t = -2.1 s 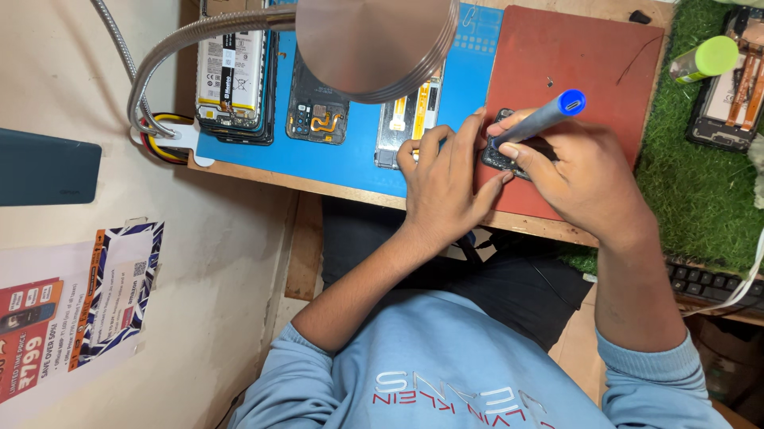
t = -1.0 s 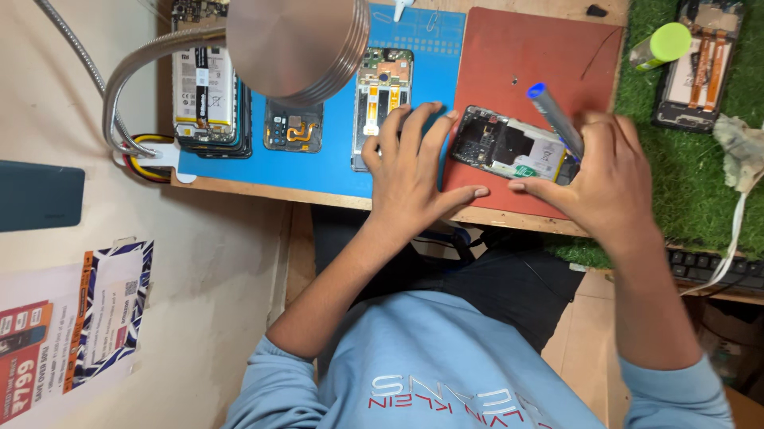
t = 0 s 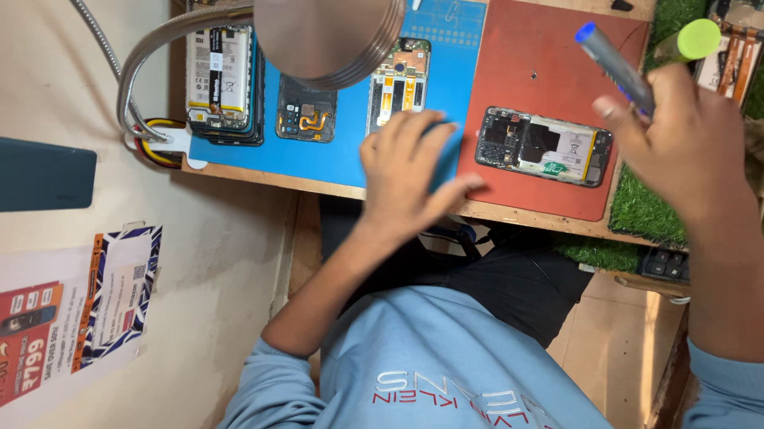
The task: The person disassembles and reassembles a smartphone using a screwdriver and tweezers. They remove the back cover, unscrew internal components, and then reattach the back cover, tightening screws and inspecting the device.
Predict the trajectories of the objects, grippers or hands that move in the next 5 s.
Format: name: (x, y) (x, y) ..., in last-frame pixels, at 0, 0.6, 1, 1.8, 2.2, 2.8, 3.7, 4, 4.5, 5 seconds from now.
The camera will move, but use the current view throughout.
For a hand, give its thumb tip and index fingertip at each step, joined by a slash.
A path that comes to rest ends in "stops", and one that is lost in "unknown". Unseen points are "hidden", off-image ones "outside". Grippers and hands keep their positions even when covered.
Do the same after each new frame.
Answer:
silver electric screwdriver with blue cap: (621, 74) (600, 74) (594, 70) (608, 59) stops
black phone back cover with orange flex cable: (307, 110) (307, 110) (297, 100) (568, 85) (565, 95) (570, 90) (566, 90) (565, 90) (562, 99) (575, 72)
left hand: (468, 173)/(442, 124) (281, 122)/(269, 106) (263, 117)/(246, 95) (495, 85)/(508, 65) (496, 108)/(490, 90) (511, 96)/(500, 77) (504, 97)/(500, 94) (504, 96)/(495, 91) (507, 105)/(510, 95) (510, 102)/(515, 87)
right hand: (604, 117)/(649, 104) (610, 104)/(627, 96) (627, 109)/(643, 82) (607, 90)/(611, 82) (607, 98)/(615, 97) (603, 104)/(611, 100) (598, 99)/(603, 97) (598, 100)/(601, 96) (608, 110)/(629, 107) (546, 107)/(553, 103)

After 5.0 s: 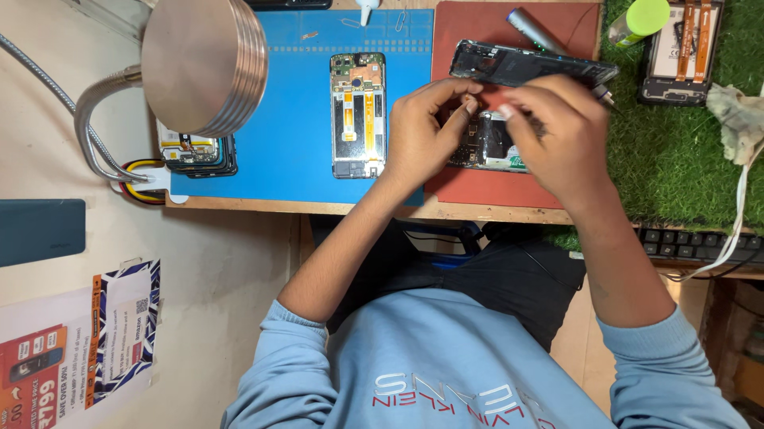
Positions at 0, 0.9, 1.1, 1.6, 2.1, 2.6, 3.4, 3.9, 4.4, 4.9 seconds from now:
left hand: (474, 102)/(477, 87) (470, 52)/outside (467, 45)/(464, 8) (467, 54)/(479, 10) (469, 66)/(482, 31) (471, 65)/(483, 31) (474, 69)/(474, 51) (472, 73)/(481, 52) (476, 65)/(499, 51) (477, 57)/(497, 46)
right hand: (509, 103)/(515, 98) (483, 111)/(484, 103) (484, 110)/(485, 101) (477, 108)/(482, 104) (496, 97)/(494, 93) (492, 87)/(493, 87) (493, 85)/(494, 81) (492, 86)/(491, 81) (486, 105)/(483, 100) (482, 109)/(481, 105)

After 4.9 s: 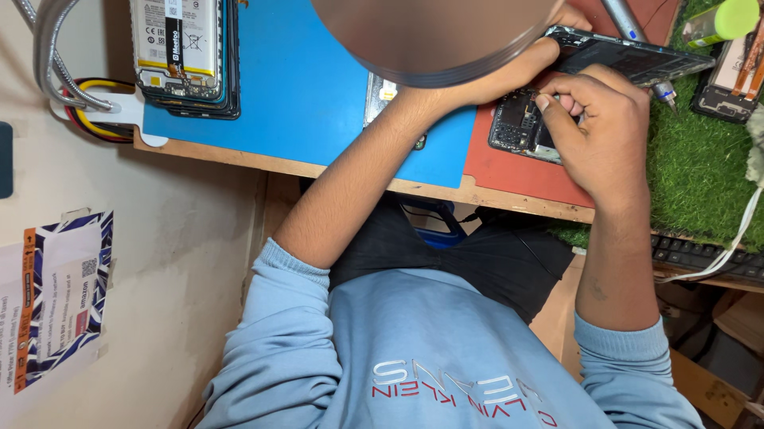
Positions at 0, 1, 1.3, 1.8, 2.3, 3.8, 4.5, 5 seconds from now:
black phone back cover with orange flex cable: (627, 58) (631, 56) (628, 55) (633, 55) (631, 55) (633, 59) (606, 83) (601, 83)
left hand: (554, 39)/(577, 31) (562, 52)/(583, 17) (563, 54)/(589, 19) (563, 49)/(579, 21) (564, 52)/(584, 21) (556, 53)/(571, 39) (531, 92)/(548, 69) (531, 91)/(538, 66)
right hand: (545, 102)/(546, 97) (544, 103)/(545, 104) (546, 104)/(542, 103) (555, 103)/(538, 95) (550, 111)/(536, 97) (557, 118)/(532, 99) (612, 26)/(612, 9) (568, 38)/(569, 32)

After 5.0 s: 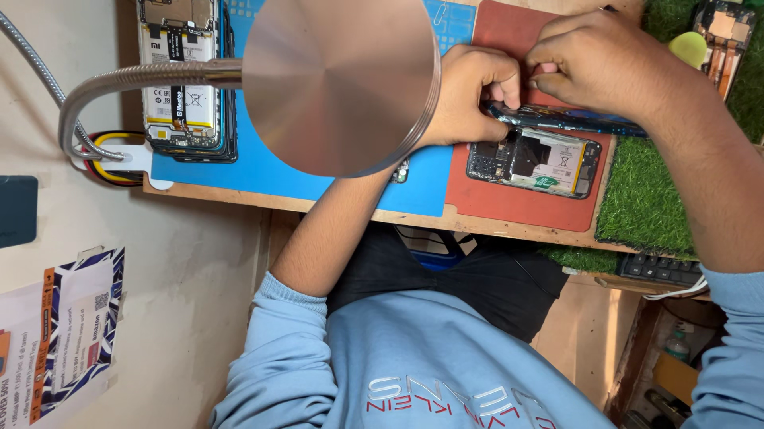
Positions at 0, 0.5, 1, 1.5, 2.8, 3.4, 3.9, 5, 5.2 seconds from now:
black phone back cover with orange flex cable: (566, 120) (575, 102) (583, 102) (583, 100) (585, 102) (584, 103) (585, 100) stops
tiny metal bracket: hidden (604, 144) (515, 130) (507, 134) hidden hidden hidden (505, 133) (525, 133)
left hand: (504, 129)/(508, 107) (515, 103)/(504, 95) stops
right hand: (539, 76)/(539, 71) (616, 145)/(622, 138) (524, 134)/(528, 130) (519, 132)/(517, 131) (529, 131)/(518, 131) (525, 131)/(517, 131) (536, 135)/(515, 133) (514, 132)/(516, 128) (530, 132)/(518, 123)

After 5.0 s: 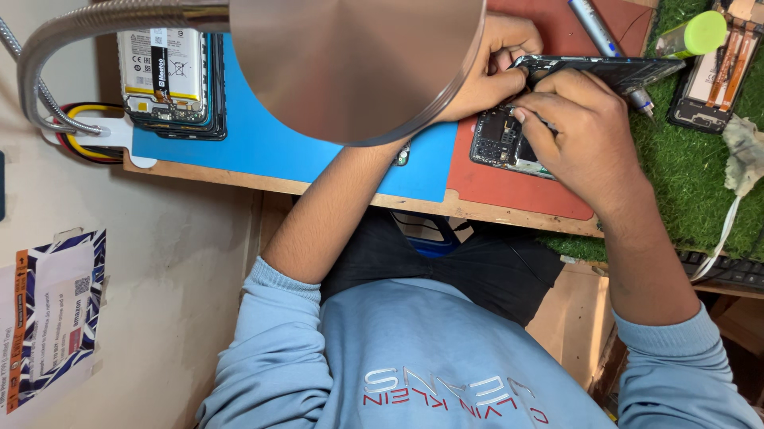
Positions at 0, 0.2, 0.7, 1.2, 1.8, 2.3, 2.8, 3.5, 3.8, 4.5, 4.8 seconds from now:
tiny metal bracket: (512, 112) (534, 112) (535, 111) (537, 111) (521, 109) (517, 111) (513, 112) (512, 111) (508, 113) hidden hidden
right hand: (522, 111)/(524, 107) (539, 112)/(527, 102) (518, 114)/(524, 113) (537, 103)/(539, 100) (525, 104)/(540, 104) (522, 107)/(539, 97) (518, 107)/(518, 102) (523, 112)/(517, 110) (518, 112)/(515, 110) (529, 116)/(521, 105) (535, 118)/(525, 113)

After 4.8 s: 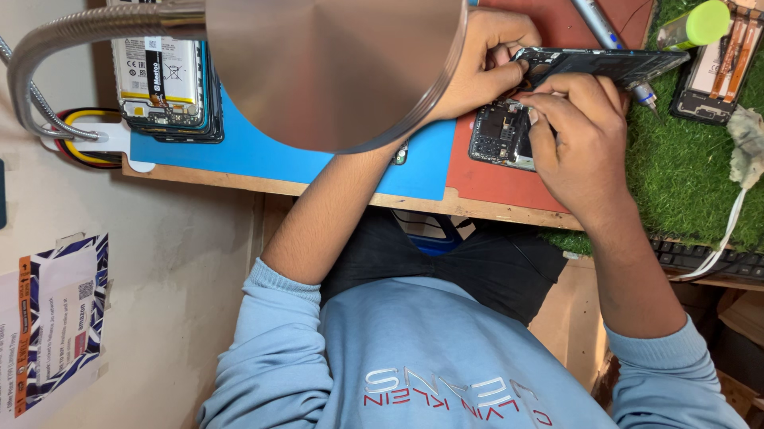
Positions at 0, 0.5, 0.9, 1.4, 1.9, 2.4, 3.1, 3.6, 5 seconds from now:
silver electric screwdriver with blue cap: (608, 37) (608, 37) (608, 37) (608, 37) (611, 42) outside outside outside outside
black phone back cover with orange flex cable: (602, 66) (600, 66) (603, 67) (600, 87) stops
left hand: (517, 68)/(527, 65) (517, 69)/(526, 65) (519, 69)/(526, 62) (518, 81)/(525, 78) stops
right hand: (537, 114)/(527, 109) (543, 117)/(525, 111) (550, 122)/(531, 109) (634, 45)/(637, 44) (623, 76)/(640, 61) (622, 24)/(625, 14) (595, 7)/outside outside outside

